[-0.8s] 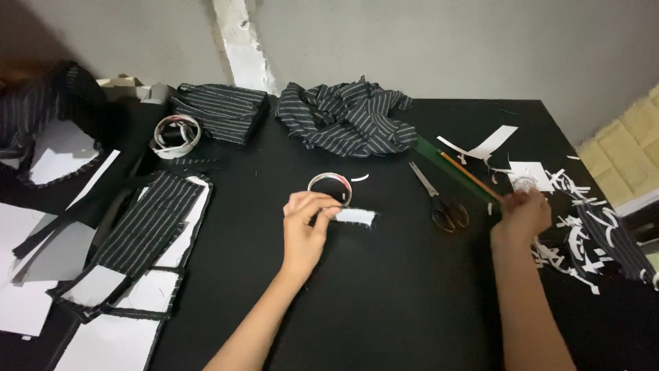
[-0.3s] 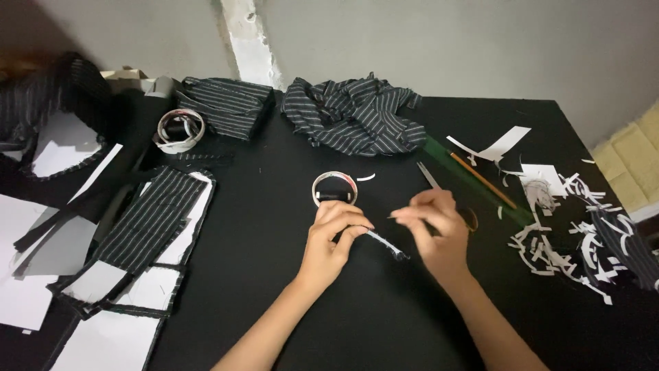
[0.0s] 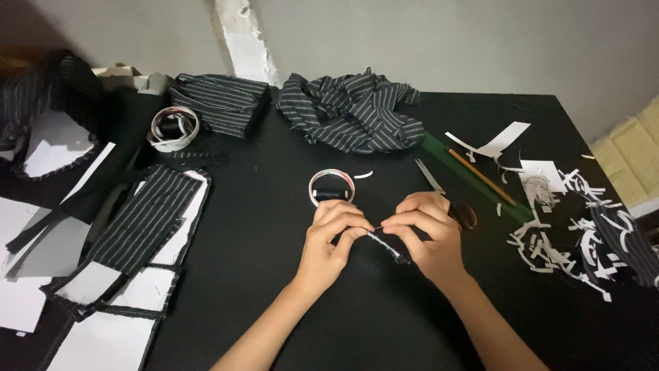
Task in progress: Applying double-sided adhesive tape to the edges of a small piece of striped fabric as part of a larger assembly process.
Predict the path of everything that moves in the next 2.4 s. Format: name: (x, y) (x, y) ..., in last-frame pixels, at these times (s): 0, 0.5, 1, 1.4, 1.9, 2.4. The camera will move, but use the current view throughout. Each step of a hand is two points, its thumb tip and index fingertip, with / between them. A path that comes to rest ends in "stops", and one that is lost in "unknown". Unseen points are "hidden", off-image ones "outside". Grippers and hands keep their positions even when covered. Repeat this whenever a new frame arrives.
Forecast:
small striped fabric piece with white backing: (384, 245) (384, 248) (374, 264) (374, 256) (373, 257) (362, 236)
left hand: (366, 225)/(372, 230) (370, 230)/(373, 235) (374, 237)/(375, 237) (369, 231)/(370, 234) (368, 231)/(362, 241) (353, 218)/(347, 228)
right hand: (381, 224)/(385, 224) (383, 225)/(385, 228) (375, 233)/(378, 237) (374, 233)/(376, 229) (374, 241)/(375, 239) (408, 201)/(393, 189)

